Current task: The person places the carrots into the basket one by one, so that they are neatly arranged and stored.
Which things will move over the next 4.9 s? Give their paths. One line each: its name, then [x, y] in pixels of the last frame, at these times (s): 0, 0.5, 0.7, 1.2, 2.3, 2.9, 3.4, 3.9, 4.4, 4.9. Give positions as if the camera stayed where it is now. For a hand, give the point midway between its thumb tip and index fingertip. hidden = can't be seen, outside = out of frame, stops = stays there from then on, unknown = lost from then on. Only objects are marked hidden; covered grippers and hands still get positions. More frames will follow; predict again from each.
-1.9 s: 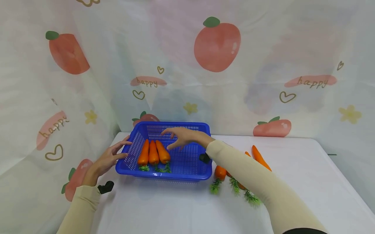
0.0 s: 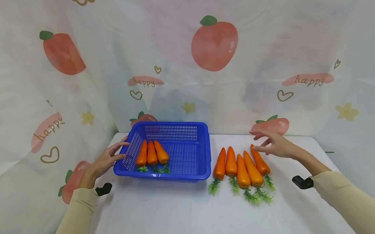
orange toy carrot: [260, 162] [260, 162] [260, 162] [263, 162] [265, 165] [272, 158] [281, 142] [276, 127] [265, 126] [241, 120]
right hand: [258, 141] [262, 151] [262, 152] [260, 155] [257, 156] [260, 148] [265, 129] [269, 117] [260, 116] [238, 113]

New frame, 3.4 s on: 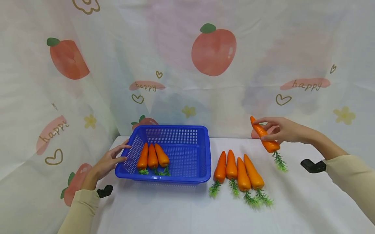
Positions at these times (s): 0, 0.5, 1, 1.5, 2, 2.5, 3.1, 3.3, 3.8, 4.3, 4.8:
orange toy carrot: [265, 136] [266, 124] [258, 123] [237, 120] [212, 121] [193, 125] [177, 136] [175, 141] [171, 150] [170, 154] [170, 155]
right hand: [264, 132] [267, 120] [258, 119] [237, 116] [212, 118] [193, 122] [177, 132] [175, 137] [172, 145] [170, 149] [169, 149]

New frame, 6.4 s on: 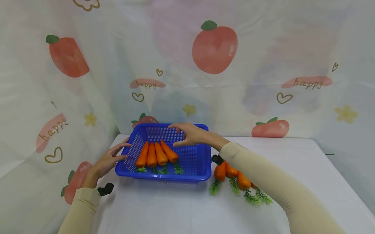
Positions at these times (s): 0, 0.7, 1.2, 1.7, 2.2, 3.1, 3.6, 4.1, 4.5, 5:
orange toy carrot: [254, 186] [254, 186] [254, 186] [254, 186] [254, 186] [253, 170] [253, 171] stops
right hand: [177, 137] [215, 136] [244, 144] [253, 150] [252, 157] [254, 166] stops

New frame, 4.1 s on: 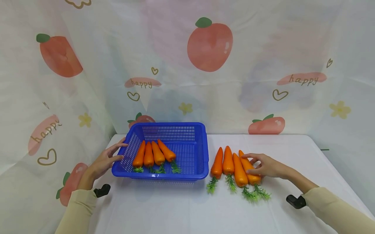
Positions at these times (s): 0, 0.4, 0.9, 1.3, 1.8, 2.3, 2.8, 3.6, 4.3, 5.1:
orange toy carrot: [250, 169] [250, 169] [250, 170] [251, 163] [249, 148] [236, 134] [213, 125] [179, 131] [174, 144] [173, 149]
right hand: [250, 164] [250, 165] [250, 165] [251, 160] [251, 145] [238, 132] [216, 123] [180, 129] [176, 141] [175, 146]

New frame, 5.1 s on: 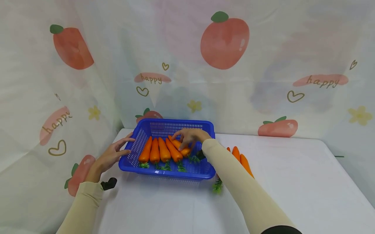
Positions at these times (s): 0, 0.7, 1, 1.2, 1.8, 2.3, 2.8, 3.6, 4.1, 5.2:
orange toy carrot: [246, 164] [246, 164] [246, 164] [246, 164] [246, 164] [246, 164] [246, 164] [246, 164] [246, 164] [252, 175]
right hand: [182, 144] [181, 144] [182, 144] [182, 143] [184, 136] [201, 130] [224, 132] [250, 145] [251, 152] [249, 165]

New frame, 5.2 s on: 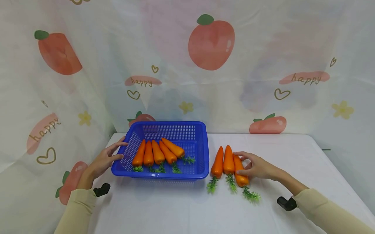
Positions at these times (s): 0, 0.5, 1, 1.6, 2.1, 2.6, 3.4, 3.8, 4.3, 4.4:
orange toy carrot: [240, 172] [241, 172] [241, 172] [240, 171] [240, 171] [242, 169] [246, 150] [243, 145] [229, 137] [224, 135]
right hand: [241, 163] [242, 164] [242, 165] [241, 165] [241, 165] [243, 164] [247, 145] [245, 140] [231, 133] [226, 132]

